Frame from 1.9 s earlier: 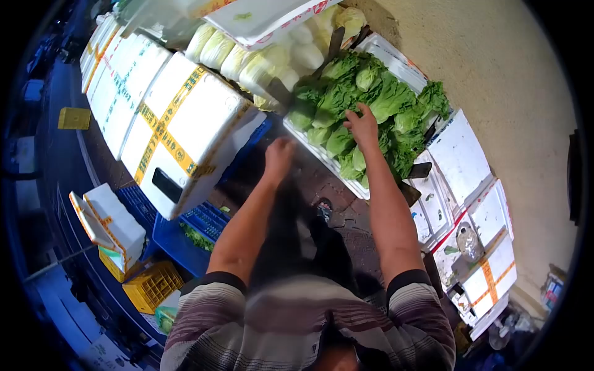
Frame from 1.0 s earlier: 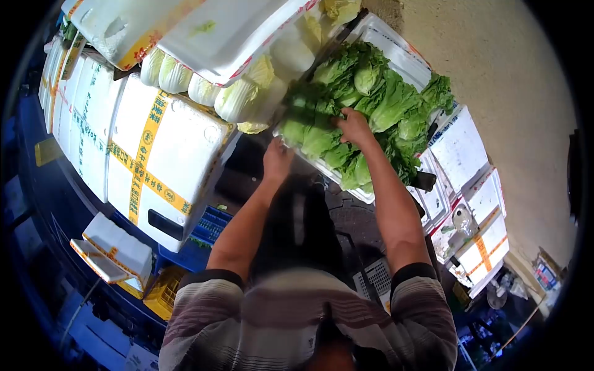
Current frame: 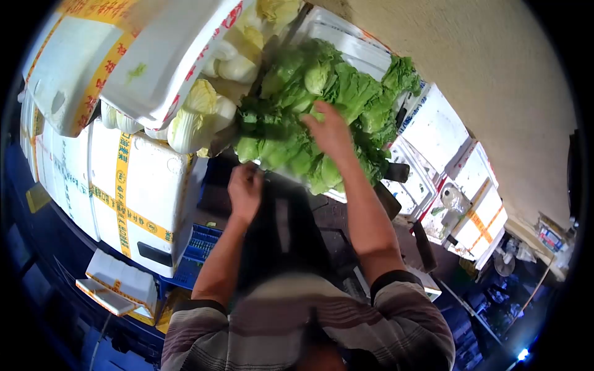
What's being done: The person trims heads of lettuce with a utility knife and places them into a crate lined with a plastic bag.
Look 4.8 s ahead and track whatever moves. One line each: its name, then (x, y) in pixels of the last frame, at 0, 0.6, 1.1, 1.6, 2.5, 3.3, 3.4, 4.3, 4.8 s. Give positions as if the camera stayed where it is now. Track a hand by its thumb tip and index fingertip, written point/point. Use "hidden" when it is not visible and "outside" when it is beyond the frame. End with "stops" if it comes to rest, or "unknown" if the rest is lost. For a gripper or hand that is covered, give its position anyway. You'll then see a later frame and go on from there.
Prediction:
head of lettuce: (317, 74) (320, 67) (322, 71) (304, 84) stops
left hand: (259, 174)/(253, 167) (296, 150)/(287, 135) (293, 153)/(288, 140) (297, 175)/(288, 165) (303, 166)/(290, 159) (350, 199)/(345, 196) (344, 196)/(340, 190) (335, 204)/(327, 194) (357, 129)/(347, 97)
right hand: (305, 118)/(320, 104) (311, 83)/(332, 55) (307, 95)/(340, 75) (345, 160)/(353, 152) (319, 179)/(328, 174) (358, 192)/(366, 192) (362, 190)/(366, 187) (353, 194)/(351, 198) (357, 184)/(372, 175)

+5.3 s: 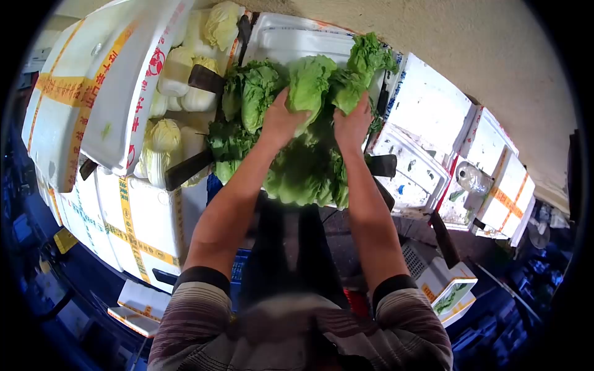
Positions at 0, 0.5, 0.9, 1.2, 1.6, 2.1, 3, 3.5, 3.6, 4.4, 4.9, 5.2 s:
head of lettuce: (309, 88) (310, 99) (306, 108) (306, 108) (306, 108) (306, 108) (306, 108) (306, 108) (306, 108) hidden hidden hidden
head of lettuce: (348, 93) (348, 116) (340, 124) (340, 124) (340, 124) (340, 124) (340, 124) (340, 124) (340, 124) hidden hidden hidden
brown wooden slat: (383, 196) (383, 196) (383, 196) (383, 196) (374, 200) (367, 210) (366, 208) (366, 208) hidden hidden hidden hidden
left hand: (309, 113)/(291, 89) (309, 132)/(290, 102) (274, 200)/(271, 193) (273, 216)/(271, 209) (329, 224)/(327, 213) (366, 235)/(368, 209) (291, 256)/(286, 246) (288, 318)/(291, 319) (299, 323)/(302, 322) (307, 326)/(309, 320) (299, 328)/(300, 324) (272, 336)/(273, 331)
right hand: (338, 111)/(368, 92) (332, 133)/(358, 122) (338, 76)/(346, 69) (318, 168)/(321, 156) (382, 210)/(386, 201) (387, 167)/(393, 159) (368, 236)/(375, 240) (317, 257)/(320, 253) (308, 251)/(311, 246) (190, 298)/(183, 287) (184, 291)/(167, 285) (184, 291)/(167, 275)

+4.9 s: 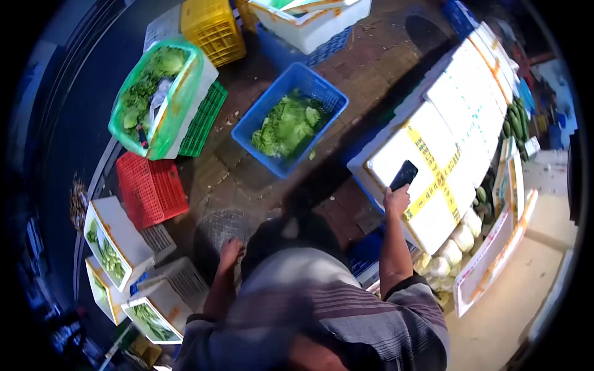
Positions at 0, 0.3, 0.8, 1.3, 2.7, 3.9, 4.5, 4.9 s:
foam box lined with a green plastic bag: (160, 98) (160, 98) (160, 98) (160, 98) (160, 98) (158, 100) (174, 100) (178, 101)
left hand: (237, 239)/(240, 241) (250, 212)/(250, 210) (306, 239)/(308, 230) (284, 251)/(285, 246) (266, 257)/(276, 251) (113, 139)/(112, 140) (115, 122)/(110, 121) (115, 122)/(112, 121)
right hand: (388, 190)/(408, 186) (392, 198)/(409, 191) (348, 291)/(349, 286) (329, 296)/(328, 283) (300, 269)/(301, 255) (140, 150)/(144, 142) (138, 138)/(138, 127) (140, 134)/(144, 123)

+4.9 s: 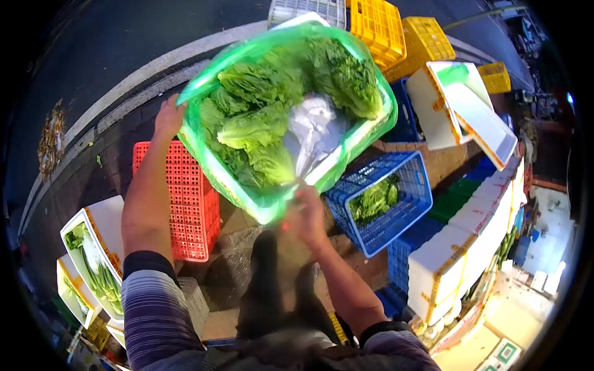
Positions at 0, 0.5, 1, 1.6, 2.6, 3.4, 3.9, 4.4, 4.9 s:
red and black handled knife: (292, 204) (303, 189) (358, 209) (369, 225) (379, 209) (369, 285) (368, 298) (370, 300) (365, 302)
foam box lined with a green plastic bag: (288, 116) (294, 126) (297, 173) (312, 208) (322, 231) (327, 276) (336, 290) (343, 293) (336, 296)
left hand: (184, 103)/(174, 94) (180, 118)/(174, 110) (233, 239)/(216, 234) (259, 271)/(243, 269) (275, 272)/(263, 269) (275, 319)/(261, 316) (274, 322)/(265, 312) (266, 322)/(261, 316) (260, 302)/(259, 290)
right hand: (291, 201)/(299, 181) (290, 192)/(305, 193) (354, 216)/(362, 213) (368, 235)/(373, 231) (381, 220)/(383, 214) (368, 294)/(372, 291) (365, 300)/(367, 298) (368, 301)/(368, 301) (362, 306)/(364, 304)

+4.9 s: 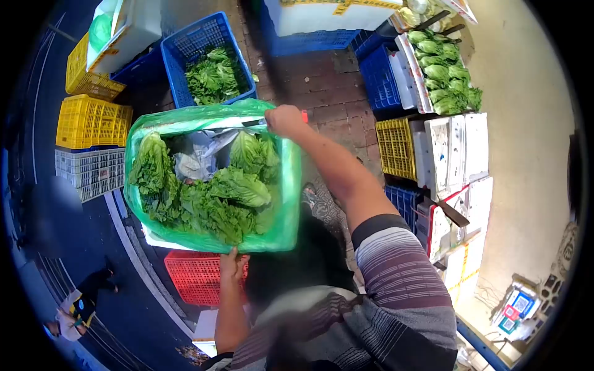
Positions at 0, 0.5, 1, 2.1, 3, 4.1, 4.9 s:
red and black handled knife: (269, 121) (316, 153) hidden (397, 168) (442, 131) (398, 51) (425, 92)
foam box lined with a green plastic bag: (213, 178) (244, 168) (281, 159) (333, 125) (340, 98) (344, 94) (344, 94)
head of lettuce: (151, 165) (151, 165) (151, 165) (151, 165) (151, 165) (362, 43) (379, 66)
left hand: (234, 246)/(231, 240) (243, 252)/(240, 242) (254, 235)/(243, 222) (293, 155)/(279, 147) (296, 106)/(276, 109) (338, 61)/(332, 72) (402, 52)/(394, 49)
right hand: (272, 126)/(273, 121) (327, 165)/(332, 159) (360, 194)/(362, 189) (393, 176)/(400, 179) (436, 131)/(437, 135) (389, 38)/(392, 39) (412, 86)/(414, 84)

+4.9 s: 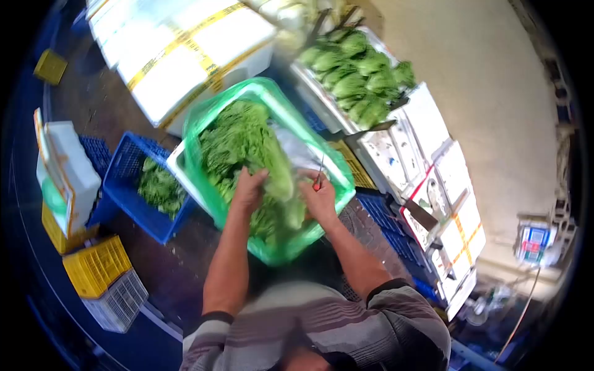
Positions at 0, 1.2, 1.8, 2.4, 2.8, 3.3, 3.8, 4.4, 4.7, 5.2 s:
red and black handled knife: (319, 176) (389, 129) (393, 123) (395, 127) (369, 181) (262, 148) (259, 147) (286, 163) (240, 178) (174, 195)
brown wooden slat: (373, 129) (373, 129) (390, 122) stops
head of lettuce: (267, 162) (371, 97) (365, 99) stops
head of lettuce: (225, 147) (225, 147) (225, 147) (225, 147) (225, 147) (231, 147) (227, 148) (237, 161) (200, 173) (164, 204)
left hand: (267, 171)/(265, 152) (379, 101)/(372, 78) (366, 118)/(360, 114) (374, 130)/(368, 127) (302, 158)/(297, 157) (237, 190)/(237, 190) (218, 192)/(220, 192) (213, 177)/(218, 172) (185, 189)/(192, 178) (156, 224)/(162, 209)
right hand: (300, 183)/(305, 173) (381, 125)/(394, 118) (388, 116)/(393, 114) (386, 121)/(398, 119) (367, 168)/(367, 168) (251, 129)/(258, 127) (246, 135)/(252, 133) (274, 153)/(275, 152) (229, 158)/(230, 155) (174, 202)/(173, 180)

